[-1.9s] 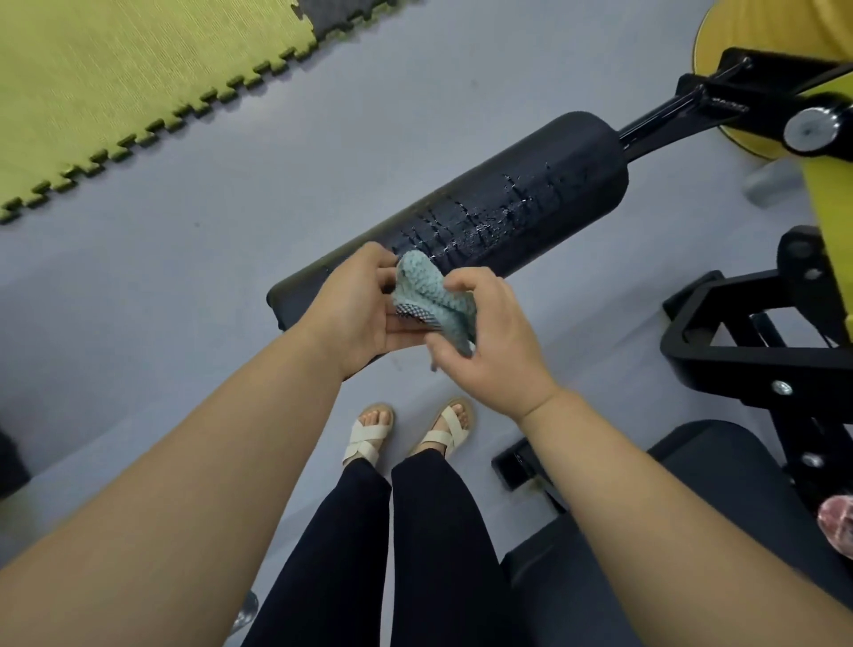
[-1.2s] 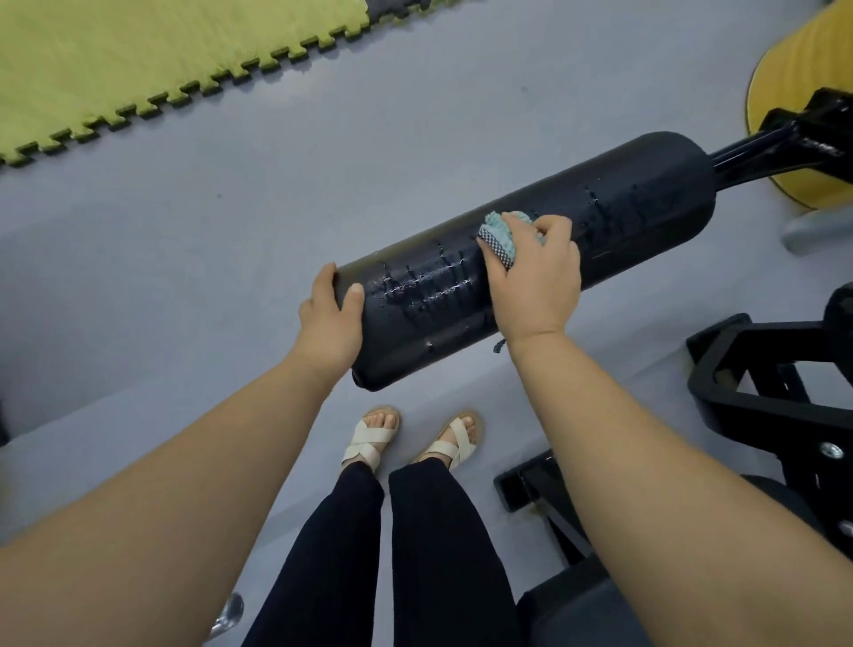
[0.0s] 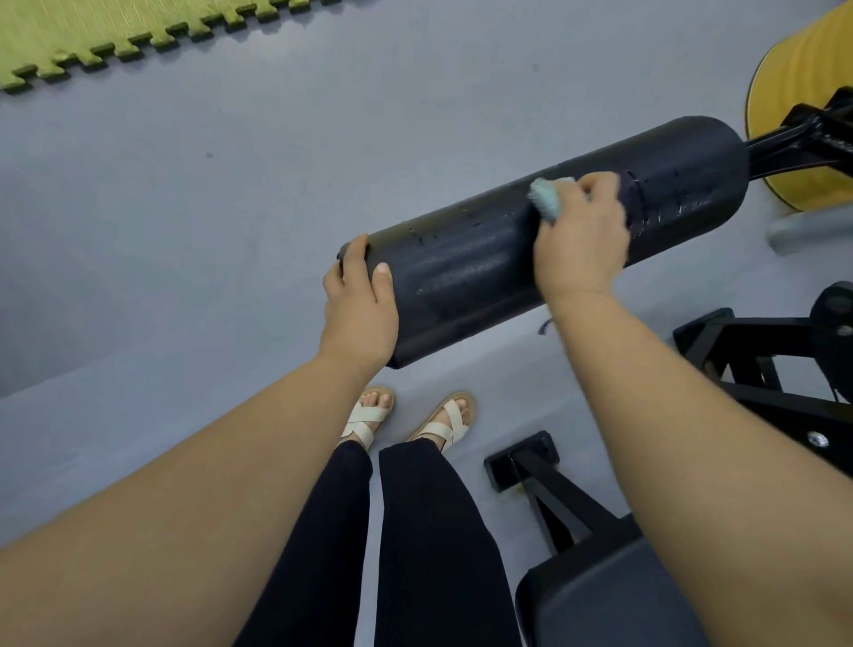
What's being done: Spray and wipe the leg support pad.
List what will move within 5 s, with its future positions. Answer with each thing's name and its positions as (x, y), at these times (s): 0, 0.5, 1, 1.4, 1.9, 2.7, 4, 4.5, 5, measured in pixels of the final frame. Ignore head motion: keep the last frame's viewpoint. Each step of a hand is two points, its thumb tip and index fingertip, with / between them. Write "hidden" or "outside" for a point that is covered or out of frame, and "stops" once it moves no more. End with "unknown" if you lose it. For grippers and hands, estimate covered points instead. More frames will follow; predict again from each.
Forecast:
light blue cleaning cloth: (554, 200) (546, 207) (506, 218) (496, 214) (410, 243) (496, 205) (596, 185) (652, 159) (715, 146)
left hand: (374, 261)/(360, 231) (387, 276)/(357, 235) (399, 291)/(358, 240) (402, 291)/(353, 239) (412, 313)/(354, 245) (421, 325)/(349, 248) (541, 286)/(513, 202) (540, 283)/(506, 202) (539, 279)/(507, 200)
right hand: (560, 210)/(560, 187) (556, 222)/(548, 195) (512, 231)/(505, 205) (479, 218)/(481, 208) (419, 257)/(421, 245) (493, 208)/(498, 198) (593, 186)/(593, 176) (662, 157)/(661, 148) (711, 147)/(718, 136)

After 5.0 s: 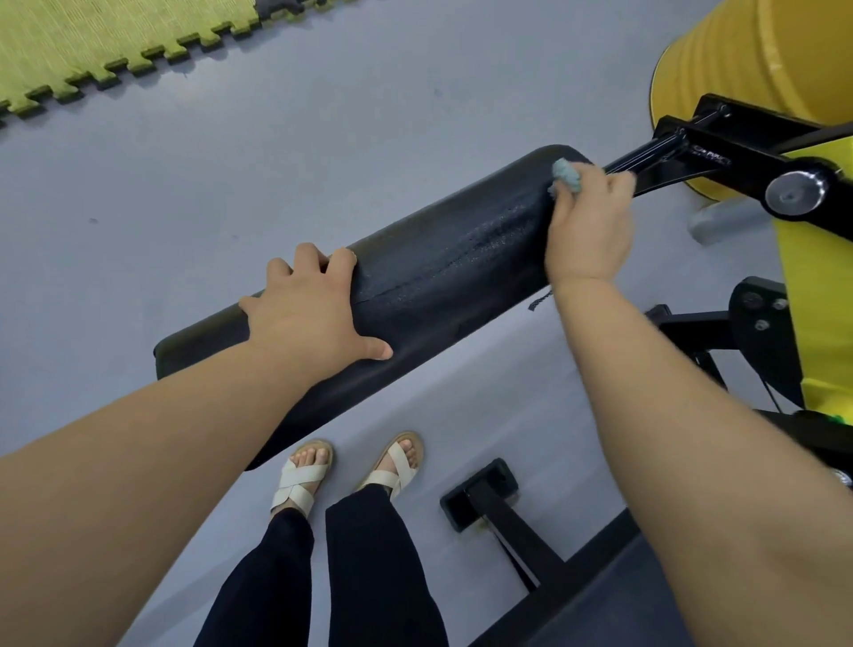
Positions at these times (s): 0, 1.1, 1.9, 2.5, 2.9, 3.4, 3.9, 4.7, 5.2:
light blue cleaning cloth: (568, 177) (553, 183) (476, 193) (442, 210) (457, 217) (364, 257) (202, 356) (393, 247) (384, 254)
black cylindrical leg support pad: (392, 296) (389, 295) (392, 295) (398, 291) (398, 296) (394, 300) (385, 304) (369, 309) (391, 302)
left hand: (393, 347)/(351, 263) (361, 341)/(334, 258) (369, 349)/(344, 255) (378, 351)/(342, 251) (303, 378)/(232, 281) (294, 391)/(232, 303) (231, 476)/(164, 337) (232, 431)/(157, 330) (314, 399)/(252, 280)
right hand: (561, 179)/(571, 166) (545, 181)/(547, 168) (482, 188)/(488, 186) (438, 204)/(450, 198) (452, 217)/(458, 203) (352, 250)/(357, 235) (219, 381)/(220, 364) (384, 247)/(393, 236) (379, 259)/(383, 248)

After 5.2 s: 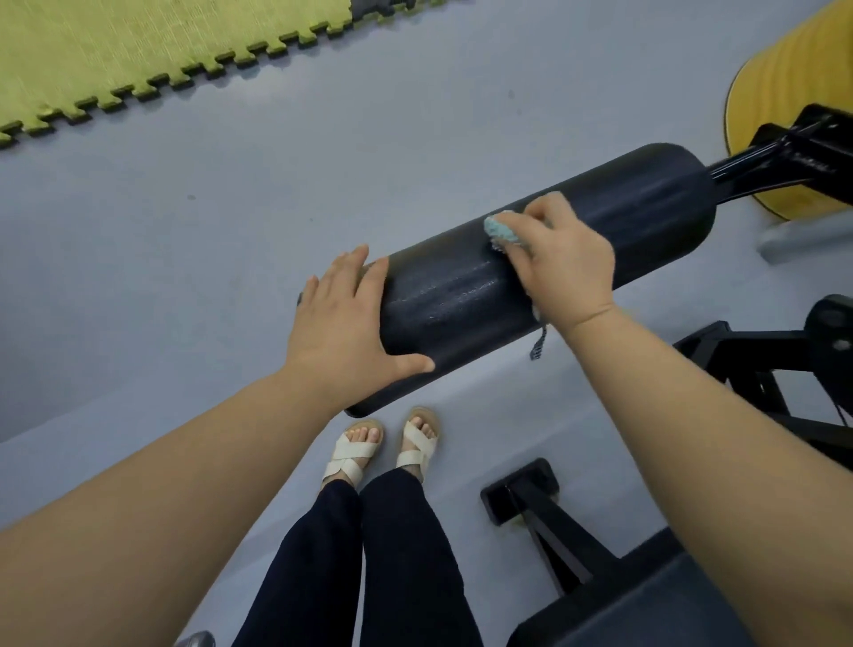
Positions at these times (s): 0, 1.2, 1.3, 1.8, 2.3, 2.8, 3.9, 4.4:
light blue cleaning cloth: (503, 232) (624, 174) (652, 161) (519, 212) (416, 258) (328, 305) (311, 308) (434, 250)
black cylindrical leg support pad: (513, 273) (499, 272) (495, 269) (503, 274) (503, 281) (502, 279) stops
left hand: (435, 356)/(388, 246) (501, 317)/(454, 238) (502, 314)/(453, 238) (430, 306)/(378, 220) (372, 386)/(308, 290) (377, 388)/(313, 313) (372, 360)/(340, 314) (389, 370)/(322, 294)
right hand: (500, 236)/(499, 228) (618, 172)/(618, 167) (656, 158)/(659, 154) (513, 215)/(519, 208) (412, 260)/(413, 244) (327, 310)/(327, 296) (315, 294)/(319, 284) (433, 245)/(440, 238)

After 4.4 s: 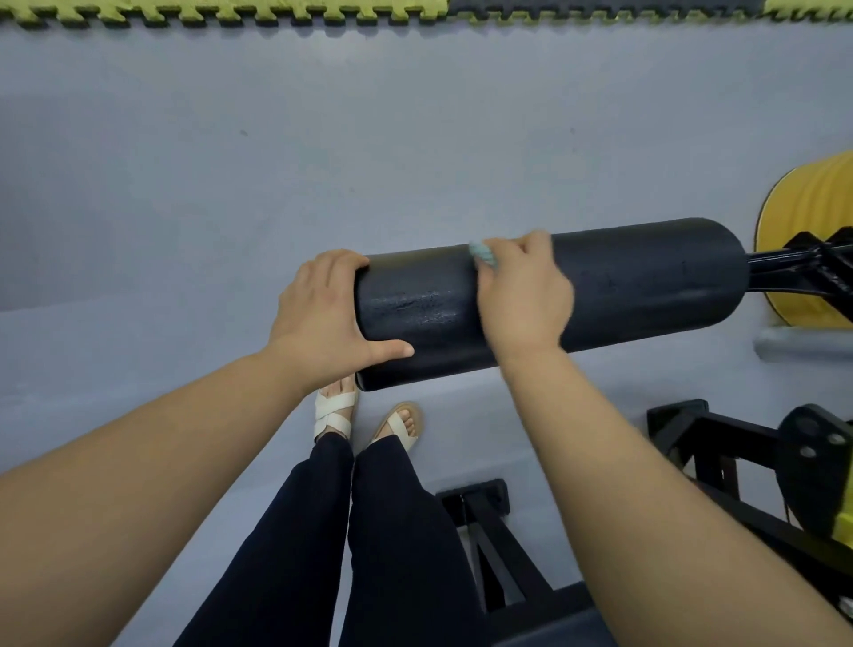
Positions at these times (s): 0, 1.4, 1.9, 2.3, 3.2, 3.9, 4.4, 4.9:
light blue cleaning cloth: (484, 255) (588, 279) (594, 265) (695, 246) (498, 266) (558, 248) (510, 243) (609, 231)
left hand: (414, 353)/(369, 264) (543, 340)/(552, 254) (535, 344)/(543, 260) (544, 337)/(552, 254) (523, 334)/(486, 253) (509, 342)/(488, 248) (518, 323)/(480, 241) (499, 337)/(470, 243)
right hand: (486, 251)/(492, 246) (586, 280)/(580, 276) (592, 259)/(586, 263) (698, 237)/(699, 241) (504, 274)/(505, 271) (548, 255)/(552, 250) (517, 234)/(517, 231) (618, 225)/(620, 226)

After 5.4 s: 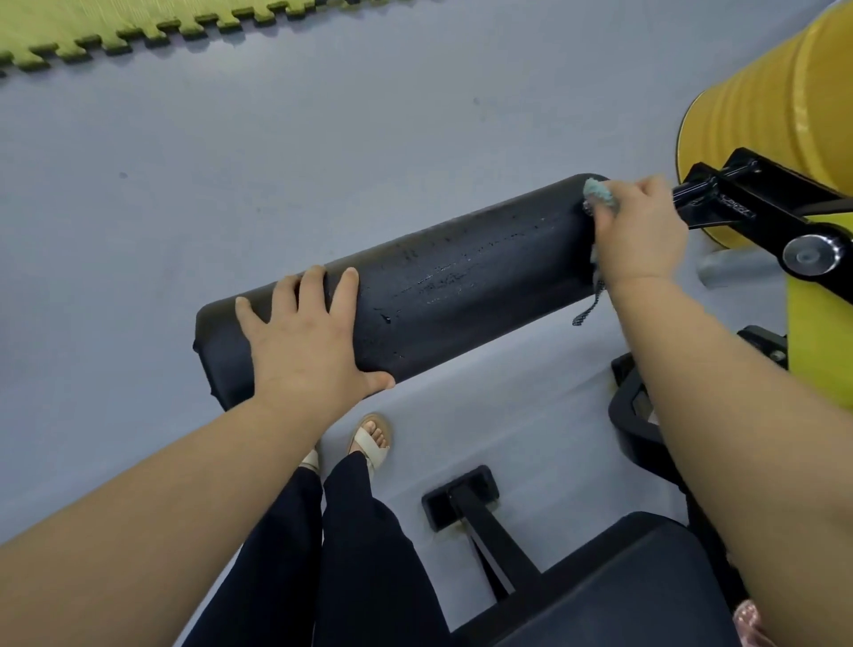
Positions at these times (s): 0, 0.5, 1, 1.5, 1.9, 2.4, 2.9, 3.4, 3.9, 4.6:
light blue cleaning cloth: (600, 196) (475, 233) (380, 269) (336, 279) (424, 248) (178, 330) (253, 299) (460, 221) (458, 256) (559, 223)
left hand: (396, 368)/(348, 259) (397, 369)/(347, 261) (391, 357)/(352, 264) (198, 319)/(216, 304) (194, 348)/(209, 310) (233, 373)/(224, 345) (203, 352)/(188, 324) (237, 339)/(198, 294) (339, 317)/(331, 265) (451, 319)/(409, 233)
right hand: (596, 192)/(607, 184) (463, 223)/(467, 219) (374, 266)/(381, 255) (325, 300)/(332, 296) (414, 248)/(420, 239) (186, 327)/(188, 313) (256, 294)/(263, 285) (456, 213)/(474, 209) (452, 260)/(457, 255) (561, 221)/(560, 214)

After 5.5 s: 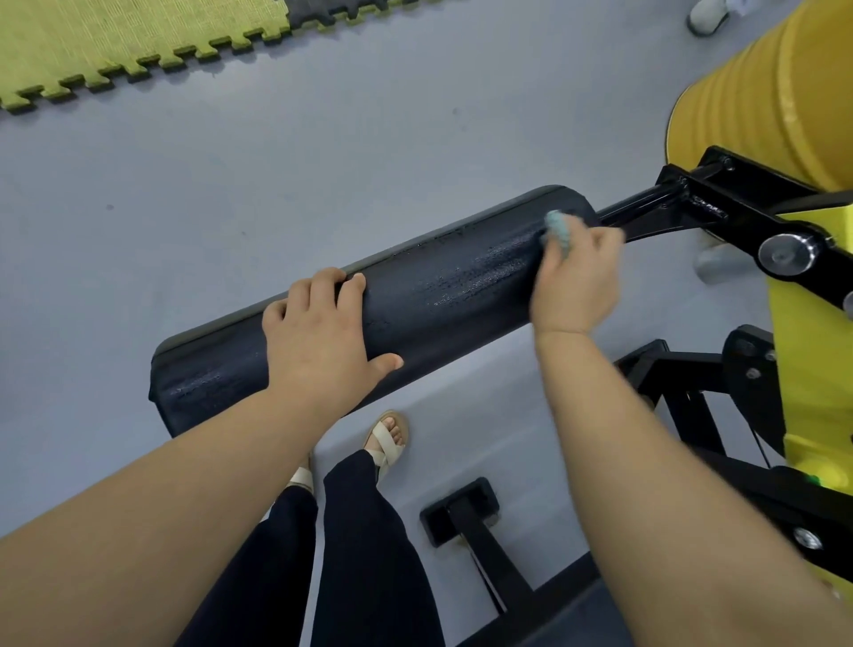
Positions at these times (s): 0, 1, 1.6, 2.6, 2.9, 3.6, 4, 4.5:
light blue cleaning cloth: (558, 229) (461, 313) (487, 280) (529, 220) (401, 279) (427, 256) (456, 266) (483, 230)
left hand: (404, 346)/(357, 261) (404, 349)/(359, 269) (404, 347)/(359, 266) (390, 359)/(340, 273) (390, 360)/(338, 274) (387, 369)/(331, 288) (389, 374)/(336, 295) (276, 396)/(210, 301)
right hand: (551, 231)/(554, 221) (460, 279)/(472, 267) (461, 286)/(503, 249) (531, 227)/(524, 211) (409, 286)/(395, 269) (427, 275)/(430, 255) (425, 244)/(429, 242) (485, 229)/(498, 216)

